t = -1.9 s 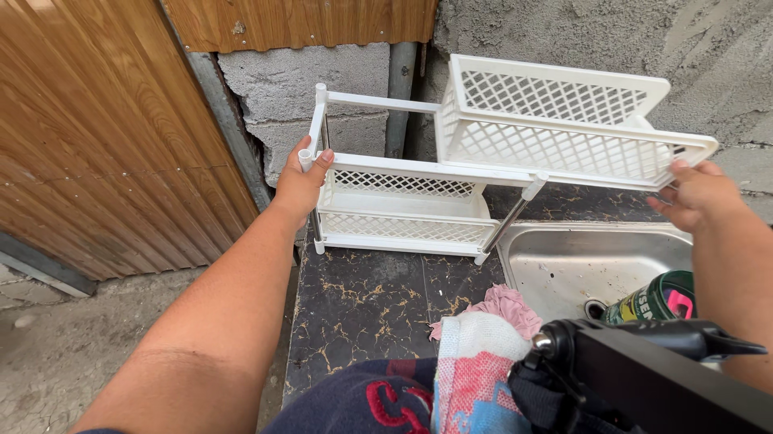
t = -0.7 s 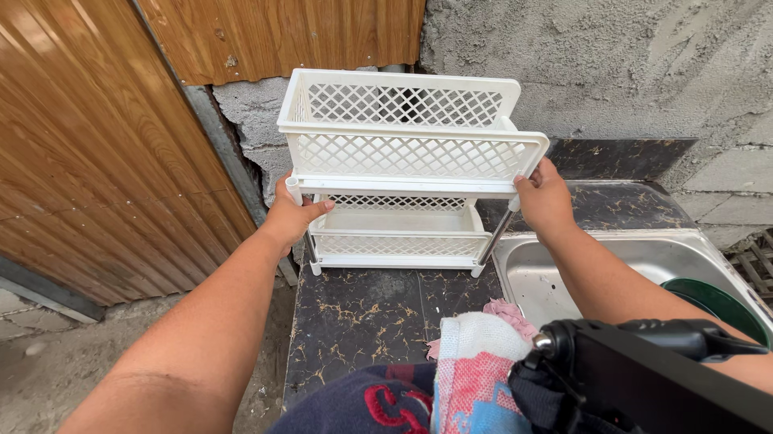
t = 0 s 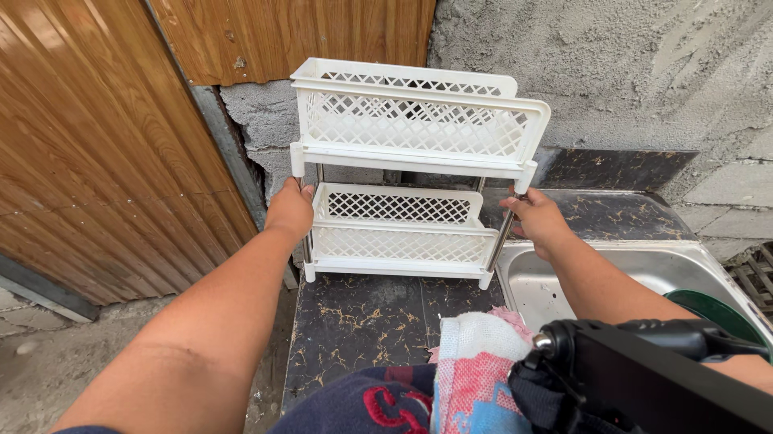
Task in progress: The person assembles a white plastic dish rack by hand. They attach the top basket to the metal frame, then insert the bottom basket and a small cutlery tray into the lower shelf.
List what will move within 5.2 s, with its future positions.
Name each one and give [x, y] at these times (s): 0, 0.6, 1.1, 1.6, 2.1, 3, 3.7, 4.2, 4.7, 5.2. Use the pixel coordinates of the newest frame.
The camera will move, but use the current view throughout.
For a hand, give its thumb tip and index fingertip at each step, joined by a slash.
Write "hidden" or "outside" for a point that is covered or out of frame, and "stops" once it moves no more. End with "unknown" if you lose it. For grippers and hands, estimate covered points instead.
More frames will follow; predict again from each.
long white lattice basket: [417, 116] [420, 107] [421, 111] [417, 109] [416, 112] [423, 133] [407, 128] [406, 129] [420, 126] [421, 131]
long white lattice basket: [401, 229] [402, 226] [423, 229] [514, 236] [399, 229] [406, 231] [399, 222] [397, 223] stops
small square white lattice panel: [304, 102] hidden hidden hidden hidden [306, 130] [297, 113] [295, 119] [312, 111] [313, 117]
pink cloth: [507, 321] [507, 321] [507, 321] [507, 321] [507, 321] [507, 321] [493, 342] [530, 373] [507, 364] [507, 364]
left hand: [308, 187]/[298, 189] [309, 176]/[299, 176] [309, 176]/[298, 178] [304, 177]/[295, 181] [303, 181]/[293, 182] [326, 228]/[322, 227] [312, 210]/[309, 211] [313, 210]/[309, 215] [310, 179]/[302, 174] [318, 184]/[304, 167]
right hand: [513, 201]/[510, 191] [494, 246]/[493, 234] [513, 250]/[518, 243] [610, 250]/[614, 244] [489, 256]/[509, 235] [502, 238]/[501, 232] [482, 377]/[479, 342] [528, 378]/[551, 360] [519, 238]/[536, 224] [534, 156]/[536, 151]

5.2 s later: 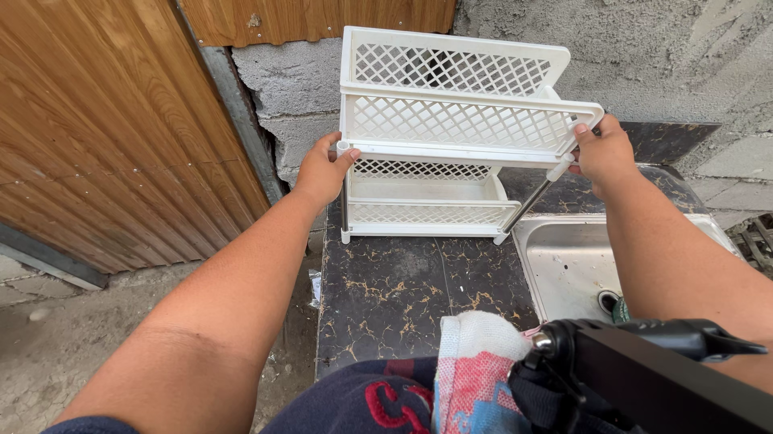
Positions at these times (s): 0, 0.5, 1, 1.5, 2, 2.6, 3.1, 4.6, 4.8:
white rack frame with metal posts: [437, 169] [427, 172] [443, 167] [445, 161] [440, 154] [439, 152] [439, 154] [461, 157] [461, 157]
long white lattice basket: [459, 99] [472, 101] [469, 98] [537, 102] [545, 91] [616, 96] [705, 116] [483, 82] [476, 83]
small square white lattice panel: [347, 82] [358, 83] [358, 85] [428, 91] [433, 80] [501, 87] [604, 79] [384, 31] [370, 34]
left hand: [356, 153]/[339, 135] [352, 155]/[335, 134] [359, 146]/[341, 135] [349, 141]/[333, 131] [339, 135]/[326, 129] [336, 134]/[323, 128] [336, 136]/[323, 130] [449, 74]/[384, 124] [463, 81]/[388, 134]
right hand: [579, 127]/[580, 122] [582, 134]/[584, 125] [576, 142]/[576, 125] [645, 140]/[659, 126] [544, 123]/[568, 98] [620, 123]/[640, 114] [709, 145]/[732, 148] [477, 166]/[478, 106] [491, 150]/[508, 81]

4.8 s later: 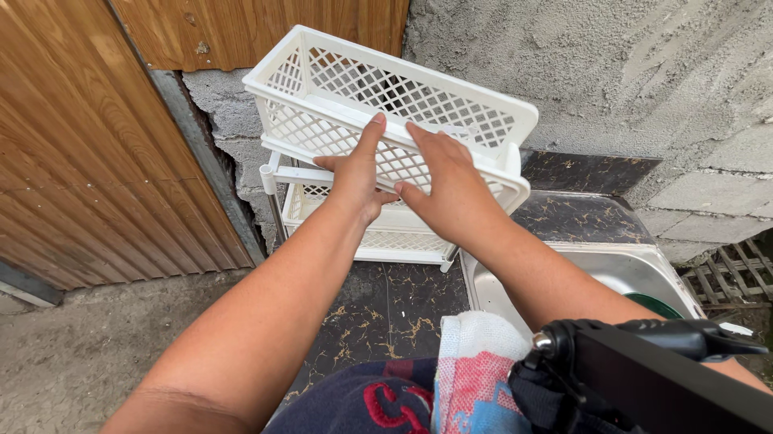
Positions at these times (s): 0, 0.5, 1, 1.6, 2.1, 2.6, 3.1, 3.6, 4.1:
long white lattice basket: [389, 123] [411, 119] [386, 139] [398, 139] [397, 139] [394, 141] [392, 139] [390, 138] [394, 131]
small square white lattice panel: [281, 76] [290, 128] [308, 164] [409, 206] [415, 206] [416, 209] [417, 207] [405, 204] [413, 198]
left hand: [377, 121]/[319, 166] [256, 158]/[328, 199] [306, 180]/[329, 176] [406, 236]/[412, 238] [383, 209]/[356, 143] [394, 204]/[378, 153] [403, 199]/[376, 174] [389, 192]/[365, 160] [385, 196]/[369, 167]
right hand: [398, 187]/[411, 123] [469, 133]/[481, 120] [472, 122]/[474, 107] [459, 123]/[445, 103] [433, 198]/[463, 144] [443, 194]/[466, 158] [442, 194]/[469, 169] [426, 200]/[457, 175] [432, 193]/[456, 162]

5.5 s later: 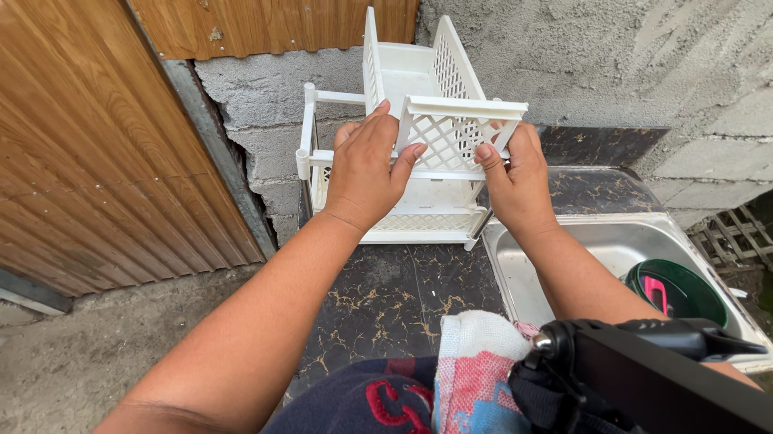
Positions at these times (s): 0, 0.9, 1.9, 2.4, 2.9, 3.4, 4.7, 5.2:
long white lattice basket: [423, 121] [423, 113] [429, 117] [427, 112] [408, 108] [412, 119] stops
small square white lattice panel: [457, 137] [465, 114] [474, 110] [464, 89] [355, 74] [331, 303] [375, 315] [375, 315]
left hand: [418, 148]/[396, 136] [407, 133]/[393, 116] [418, 123]/[397, 125] [409, 107]/[383, 112] [302, 101]/[305, 100] [297, 299]/[302, 301] [439, 182]/[449, 193] [432, 185]/[445, 189]
right hand: [481, 144]/[490, 127] [484, 133]/[486, 115] [487, 134]/[485, 119] [486, 105]/[480, 112] [464, 108]/[465, 81] [456, 133]/[477, 86] [448, 186]/[458, 170] [454, 174]/[453, 172]

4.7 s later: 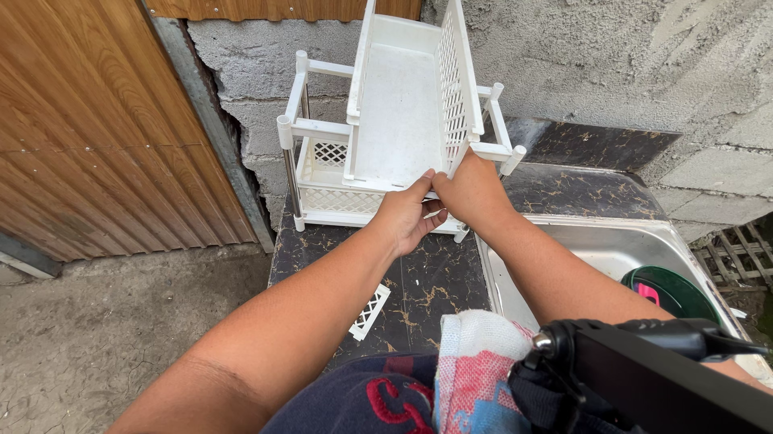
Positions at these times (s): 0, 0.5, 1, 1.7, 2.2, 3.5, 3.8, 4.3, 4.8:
long white lattice basket: [405, 102] [403, 103] [413, 101] [401, 89] [417, 94] [433, 81] [428, 80] [433, 77] [439, 71]
left hand: [432, 172]/[441, 184] [424, 174]/[438, 179] [424, 177]/[434, 177] [368, 154]/[387, 160] [354, 154]/[363, 165] [363, 91]/[379, 106] [383, 100]/[388, 104] [384, 102]/[384, 105] [388, 107]/[383, 113]
right hand: [440, 176]/[452, 160] [447, 164]/[447, 162] [450, 158]/[452, 156] [435, 164]/[437, 155] [466, 132]/[534, 58] [398, 109]/[402, 90] [399, 106]/[403, 86] [400, 94]/[401, 79] [403, 96]/[405, 75]

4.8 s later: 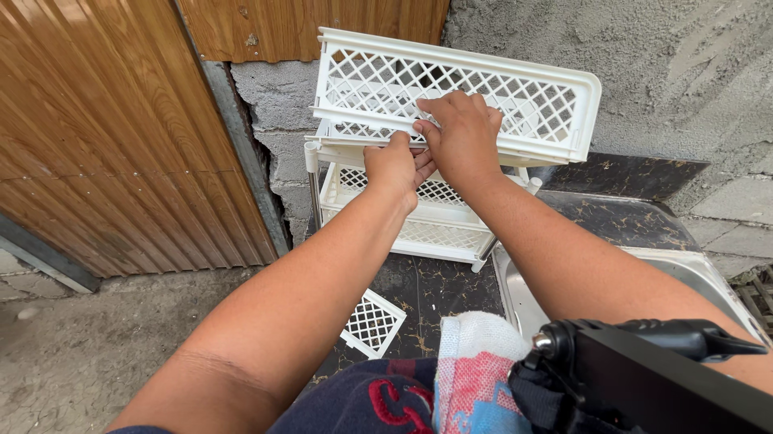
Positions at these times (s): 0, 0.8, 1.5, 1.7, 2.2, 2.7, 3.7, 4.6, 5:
long white lattice basket: [453, 102] [451, 102] [444, 112] [443, 112] [433, 96] [395, 102] [380, 95] [378, 91] [377, 88]
left hand: [405, 135]/[400, 140] [396, 128]/[407, 132] [389, 134]/[395, 144] [394, 135]/[392, 146] [428, 121]/[429, 132] [406, 130]/[409, 141] [372, 129]/[368, 135] [436, 140]/[437, 147] [438, 136]/[444, 147]
right hand: [419, 125]/[421, 106] [424, 128]/[424, 122] [461, 144]/[467, 132] [457, 141]/[465, 137] [448, 127]/[456, 122] [420, 132]/[429, 127] [502, 102]/[531, 80] [499, 83]/[488, 88] [506, 75]/[496, 87]

